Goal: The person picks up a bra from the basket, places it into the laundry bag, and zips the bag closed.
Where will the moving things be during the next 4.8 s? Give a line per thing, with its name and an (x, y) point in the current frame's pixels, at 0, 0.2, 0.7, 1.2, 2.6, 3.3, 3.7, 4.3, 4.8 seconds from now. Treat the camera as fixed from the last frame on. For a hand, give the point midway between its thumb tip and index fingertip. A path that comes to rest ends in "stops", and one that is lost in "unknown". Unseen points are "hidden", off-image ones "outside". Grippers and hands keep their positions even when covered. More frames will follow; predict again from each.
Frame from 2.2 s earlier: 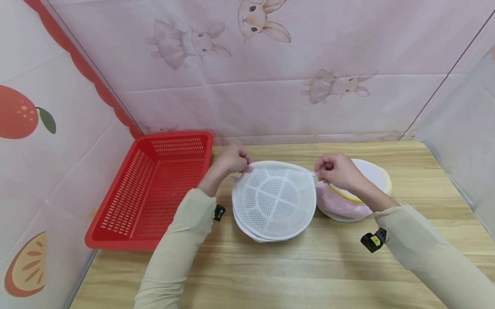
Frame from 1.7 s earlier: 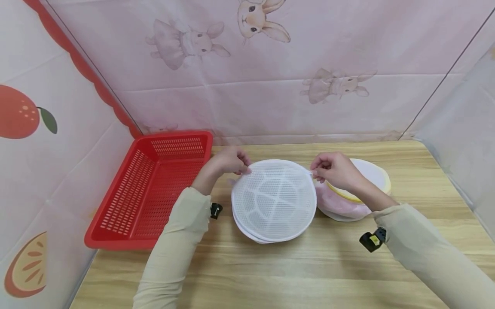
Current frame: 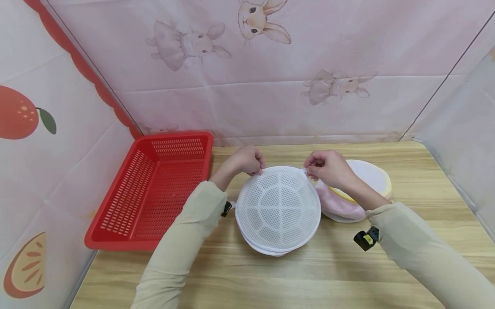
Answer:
white round mesh laundry bag: (278, 209) (279, 208) (277, 206) (271, 196) (279, 202) (282, 203) (282, 203) (280, 202) (276, 197)
left hand: (257, 172) (256, 170) (253, 167) (244, 160) (257, 166) (260, 166) (260, 164) (257, 161) (248, 160)
right hand: (304, 169) (304, 168) (308, 171) (311, 172) (303, 165) (298, 160) (299, 160) (302, 162) (309, 165)

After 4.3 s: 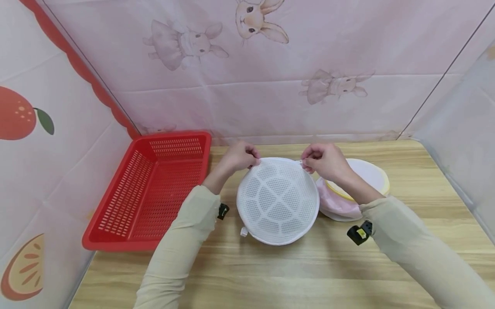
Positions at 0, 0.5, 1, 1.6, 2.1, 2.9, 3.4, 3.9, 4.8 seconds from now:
left hand: (255, 161) (246, 160) (241, 162) (246, 161) (255, 161) (262, 163) (261, 162) (261, 161) (248, 159)
right hand: (299, 161) (307, 164) (307, 166) (307, 162) (306, 158) (301, 153) (301, 153) (302, 155) (311, 161)

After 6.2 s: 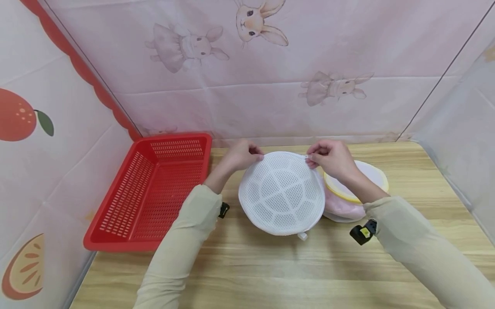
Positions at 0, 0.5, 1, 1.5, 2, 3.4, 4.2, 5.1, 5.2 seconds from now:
left hand: (259, 157) (260, 158) (259, 161) (257, 161) (253, 160) (249, 160) (265, 158) (263, 159) (261, 159)
right hand: (305, 155) (304, 154) (303, 154) (304, 155) (309, 158) (308, 158) (296, 149) (298, 151) (301, 151)

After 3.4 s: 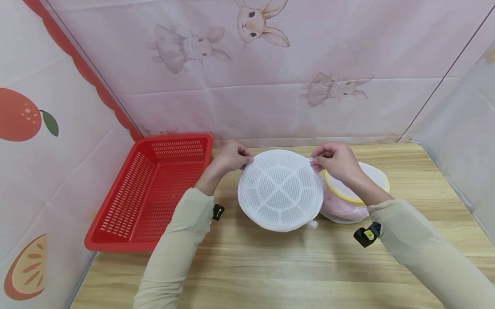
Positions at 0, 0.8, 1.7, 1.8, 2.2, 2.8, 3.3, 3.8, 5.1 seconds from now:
left hand: (250, 161) (266, 159) (264, 159) (262, 159) (255, 160) (255, 161) (260, 159) (268, 159) (259, 158)
right hand: (309, 158) (297, 150) (299, 151) (302, 152) (308, 156) (306, 156) (303, 152) (295, 149) (303, 152)

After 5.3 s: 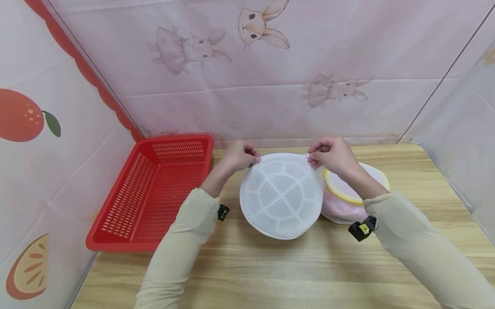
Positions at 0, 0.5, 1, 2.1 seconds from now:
right hand: (306, 154) (304, 153) (296, 149) unknown

